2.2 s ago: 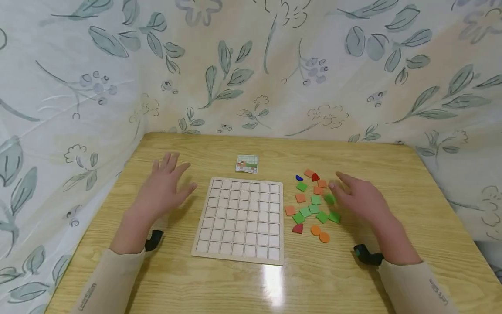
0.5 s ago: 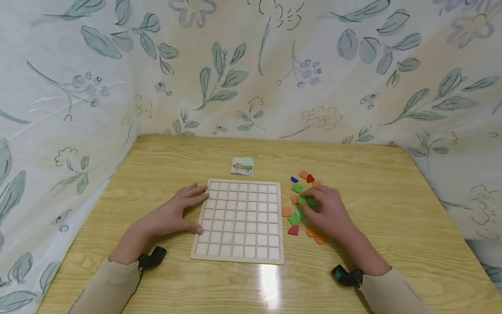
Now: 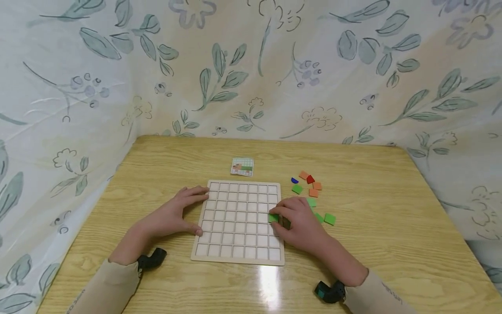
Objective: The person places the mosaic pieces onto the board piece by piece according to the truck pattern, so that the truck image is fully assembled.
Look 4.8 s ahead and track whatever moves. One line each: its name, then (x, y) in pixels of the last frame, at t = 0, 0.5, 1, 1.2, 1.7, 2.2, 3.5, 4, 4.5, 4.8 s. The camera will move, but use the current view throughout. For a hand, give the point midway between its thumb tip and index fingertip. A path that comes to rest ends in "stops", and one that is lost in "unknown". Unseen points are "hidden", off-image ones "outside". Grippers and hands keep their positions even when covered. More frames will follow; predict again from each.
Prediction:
green square tile: (294, 220) (294, 220) (294, 220) (294, 220) (294, 220) (295, 221) (273, 226) stops
right hand: (273, 220) (274, 220) (280, 214) (289, 209) (303, 215) (297, 221) (275, 229) (273, 231) (273, 231) (286, 216)

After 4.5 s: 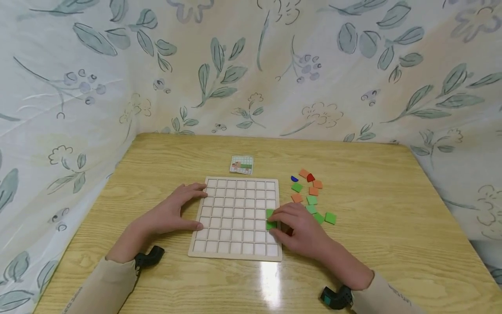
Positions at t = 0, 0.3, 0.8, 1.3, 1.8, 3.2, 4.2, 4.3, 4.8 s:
green square tile: (296, 188) (296, 188) (297, 187) (297, 186) (297, 186) (260, 214) stops
right hand: (272, 228) (285, 214) (297, 185) (298, 187) (297, 187) (260, 216) (262, 215) (264, 215) (287, 208)

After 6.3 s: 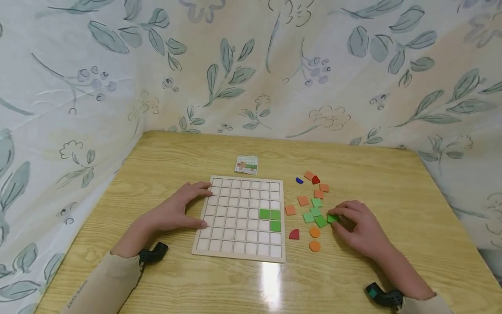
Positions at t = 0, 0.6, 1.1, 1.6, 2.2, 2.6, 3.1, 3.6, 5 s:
green square tile: (332, 219) (322, 214) (287, 217) (265, 224) stops
right hand: (333, 220) (324, 217) (288, 219) (266, 226) (264, 227) (263, 228) (268, 225) (288, 216) (322, 224)

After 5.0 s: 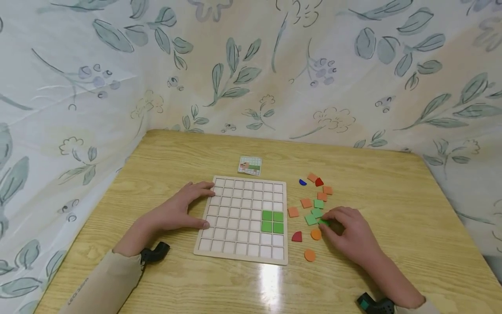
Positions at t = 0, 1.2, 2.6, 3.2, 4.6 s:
green square tile: (323, 221) (303, 215) (256, 212) stops
right hand: (324, 225) (304, 218) (254, 214) (255, 213) (292, 216)

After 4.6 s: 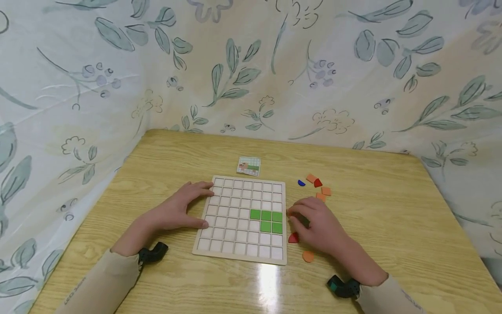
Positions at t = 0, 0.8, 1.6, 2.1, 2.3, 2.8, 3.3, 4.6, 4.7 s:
light green square tile: (310, 220) (310, 220) (310, 220) (311, 218) (307, 217) (281, 218) (257, 222) (252, 226) (252, 226)
right hand: (291, 217) (313, 224) (312, 223) (312, 221) (308, 221) (283, 221) (258, 224) stops

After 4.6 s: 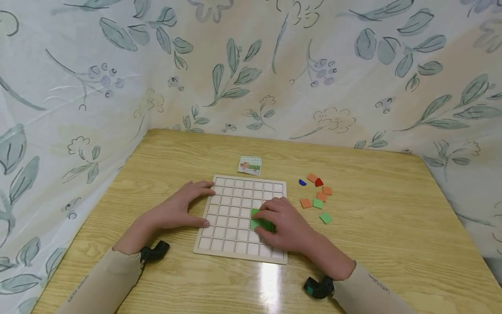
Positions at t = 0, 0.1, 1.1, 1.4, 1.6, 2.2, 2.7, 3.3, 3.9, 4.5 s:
light green square tile: (318, 203) (318, 203) (318, 203) (318, 203) (316, 203) (316, 202) (316, 202) (316, 201) (288, 207) (251, 212)
right hand: (257, 225) (259, 223) (310, 203) (320, 204) (321, 206) (318, 205) (318, 205) (318, 205) (289, 211) (252, 214)

